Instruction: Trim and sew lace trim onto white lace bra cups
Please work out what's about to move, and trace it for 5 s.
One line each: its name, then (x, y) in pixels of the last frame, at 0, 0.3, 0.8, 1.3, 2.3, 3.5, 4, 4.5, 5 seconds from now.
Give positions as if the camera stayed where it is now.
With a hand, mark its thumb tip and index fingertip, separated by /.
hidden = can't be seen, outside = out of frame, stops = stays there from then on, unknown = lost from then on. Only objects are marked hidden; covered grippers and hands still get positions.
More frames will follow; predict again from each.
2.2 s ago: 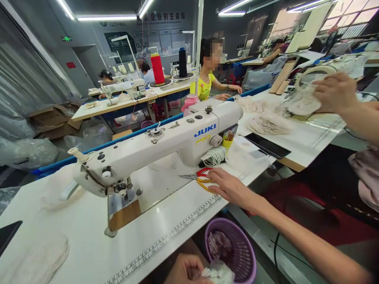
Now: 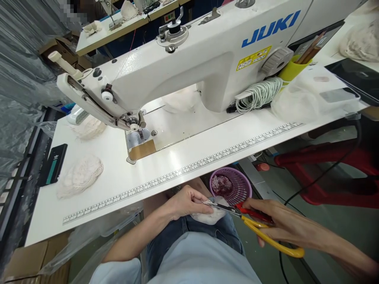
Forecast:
red and yellow scissors: (249, 211) (252, 220) (253, 222) (265, 228) (254, 210) (258, 218) (260, 223) (260, 222) (246, 168)
white lace bra cup: (210, 211) (210, 211) (213, 213) (225, 215) (229, 220) (224, 216) (223, 215) (223, 215) (217, 212)
left hand: (216, 213)/(215, 210) (216, 212)/(215, 210) (219, 215)/(218, 211) (233, 219)/(230, 216) (245, 222)/(230, 214) (229, 215)/(223, 213) (228, 214)/(225, 213) (227, 214)/(225, 213) (223, 211)/(217, 208)

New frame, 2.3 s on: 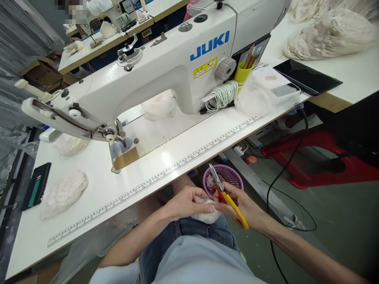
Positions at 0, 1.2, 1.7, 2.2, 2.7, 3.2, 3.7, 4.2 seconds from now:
red and yellow scissors: (226, 199) (235, 207) (239, 211) (238, 210) (219, 162) (212, 123) stops
white lace bra cup: (207, 212) (202, 209) (201, 209) (201, 209) (197, 207) (185, 209) (172, 211) (161, 223)
left hand: (218, 211)/(210, 206) (204, 206)/(202, 207) (204, 206)/(204, 206) (203, 206)/(205, 207) (199, 204)/(198, 203) (185, 207)/(184, 208) (170, 216)/(171, 209) (157, 223)/(162, 220)
right hand: (212, 208)/(219, 199) (224, 216)/(229, 202) (233, 216)/(234, 207) (235, 210)/(237, 206) (220, 167)/(217, 156) (199, 148)/(199, 147) (172, 208)/(184, 206) (164, 221)/(170, 219)

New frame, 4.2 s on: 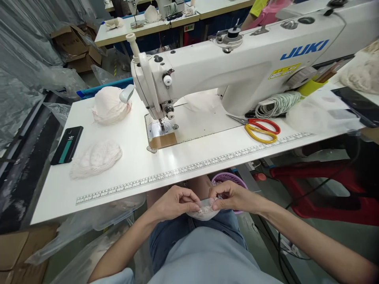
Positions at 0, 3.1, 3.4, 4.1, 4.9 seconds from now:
white lace bra cup: (204, 210) hidden hidden (218, 211) (198, 208)

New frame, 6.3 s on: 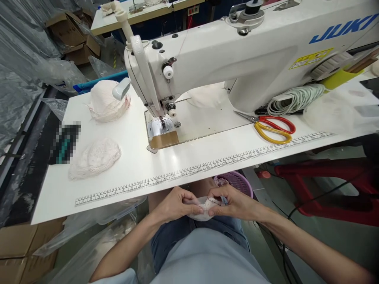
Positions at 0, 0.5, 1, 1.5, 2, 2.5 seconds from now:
white lace bra cup: (203, 208) (206, 214) (170, 227) (87, 128) (108, 99) (107, 101)
left hand: (206, 212)/(201, 213) (207, 219)/(203, 217) (140, 237)/(149, 220) (42, 132)/(59, 121) (101, 107)/(94, 95) (102, 154)/(103, 156)
right hand: (208, 214)/(212, 209) (207, 214)/(210, 217) (156, 219)/(164, 220) (72, 91)/(87, 97) (107, 83)/(111, 81) (109, 151)/(117, 151)

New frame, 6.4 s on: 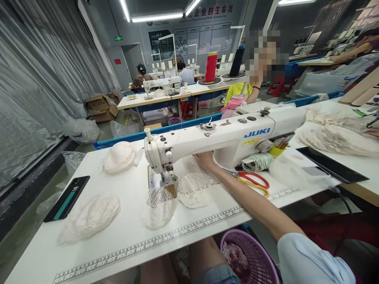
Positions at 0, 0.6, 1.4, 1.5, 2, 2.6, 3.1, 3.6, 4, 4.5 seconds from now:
sheer white mesh cup lining: hidden (213, 173) (238, 185) (236, 179) (245, 227) (192, 255) (207, 260) (225, 265) (219, 258) (200, 258)
right hand: (189, 153)/(190, 149) (230, 163)/(224, 164) (249, 174)/(237, 164) (241, 179)/(235, 159) (246, 183)/(243, 192) (200, 208)/(204, 218) (212, 212)/(213, 221) (220, 228)/(225, 231) (216, 211)/(222, 220) (201, 212)/(206, 221)

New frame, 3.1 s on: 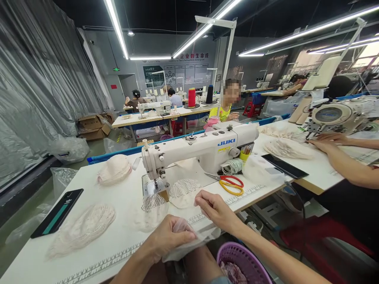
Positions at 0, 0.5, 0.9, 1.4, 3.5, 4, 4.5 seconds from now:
sheer white mesh cup lining: (192, 235) (206, 238) (202, 234) (188, 237) hidden hidden (203, 171)
left hand: (198, 236)/(197, 241) (208, 226)/(205, 235) (205, 226)/(203, 230) (193, 228)/(192, 232) (189, 181)/(193, 182) (181, 177)/(190, 173) (189, 166)/(193, 164)
right hand: (195, 198)/(197, 208) (201, 211)/(207, 215) (199, 199)/(205, 208) (188, 201)/(192, 211) (182, 165)/(182, 161) (190, 164)/(184, 163) (220, 172)/(212, 172)

